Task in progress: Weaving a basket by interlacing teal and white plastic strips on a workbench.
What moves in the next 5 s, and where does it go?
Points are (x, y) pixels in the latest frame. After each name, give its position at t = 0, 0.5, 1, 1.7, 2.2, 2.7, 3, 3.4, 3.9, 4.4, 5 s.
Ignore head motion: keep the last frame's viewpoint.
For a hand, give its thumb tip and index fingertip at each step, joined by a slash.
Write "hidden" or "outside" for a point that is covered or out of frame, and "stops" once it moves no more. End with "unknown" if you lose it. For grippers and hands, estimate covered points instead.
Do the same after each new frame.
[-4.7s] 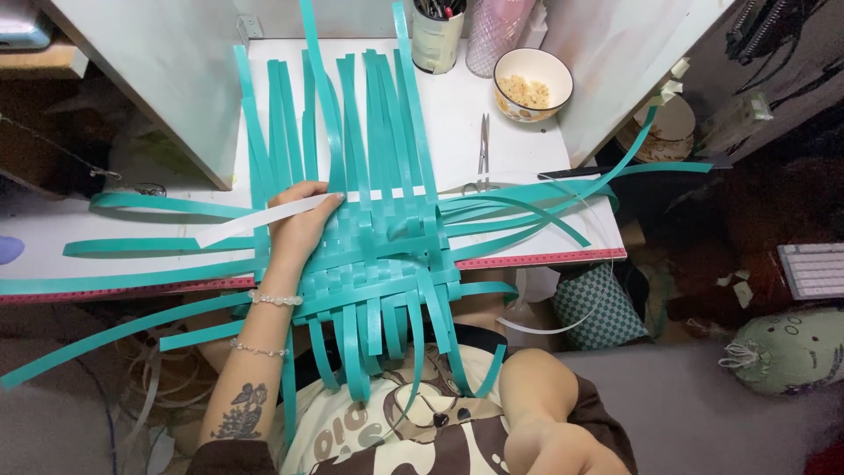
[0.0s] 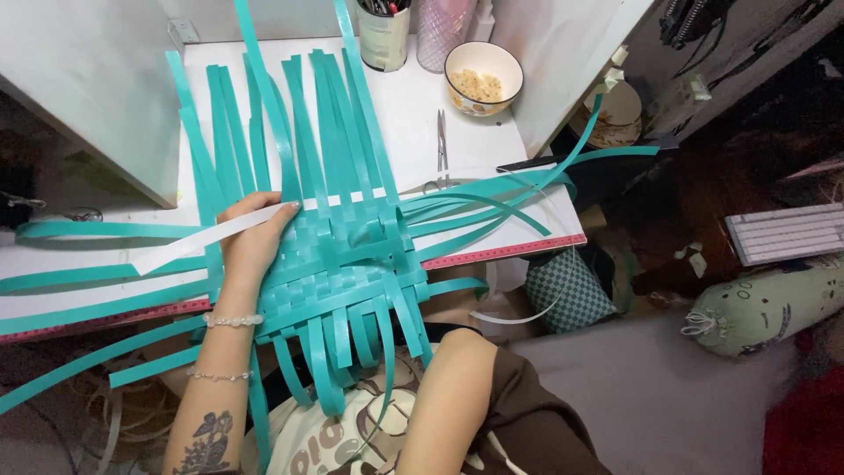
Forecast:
white plastic strip: (253, 219) (249, 221) (247, 223) (239, 228) (232, 230) stops
woven teal strip basket: (324, 257) (322, 260) (318, 259) (309, 278) (310, 277) (314, 280) (312, 280) (312, 281) (312, 282) (310, 284) (315, 290)
left hand: (293, 207)/(289, 200) (289, 206)/(286, 200) (291, 208)/(285, 201) (284, 209)/(285, 205) (278, 219)/(275, 221) (279, 211)/(272, 227) (283, 210)/(277, 221) (284, 209)/(278, 216) (288, 207)/(284, 208) (291, 206)/(289, 202) (295, 205)/(297, 196)

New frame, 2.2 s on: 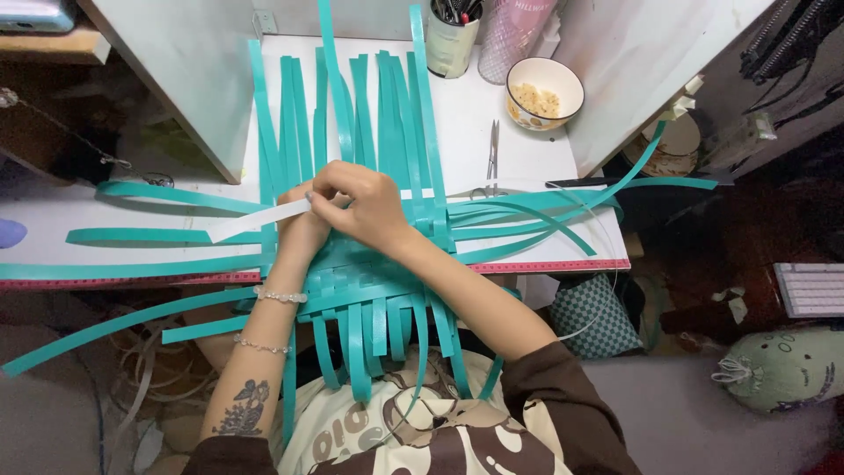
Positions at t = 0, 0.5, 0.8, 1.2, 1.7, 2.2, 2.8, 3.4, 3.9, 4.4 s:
woven teal strip basket: (359, 261) (361, 265) (358, 265) (358, 266) (358, 267) (356, 268) (359, 275) (370, 259) (370, 246) (356, 243)
left hand: (334, 203)/(330, 204) (334, 196)/(326, 210) (337, 196)/(331, 205) (339, 195)/(333, 201) (343, 193)/(339, 194) (346, 193)/(344, 189) (350, 192)/(352, 184) (339, 193)/(344, 183) (333, 189)/(340, 184) (335, 192)/(335, 172)
right hand: (313, 189)/(318, 200) (305, 208)/(313, 209) (297, 206)/(301, 196) (310, 199)/(303, 184) (309, 198)/(302, 185) (308, 199)/(300, 189) (307, 202)/(300, 191) (294, 246)/(288, 243) (302, 252)/(303, 253) (327, 195)/(351, 147)

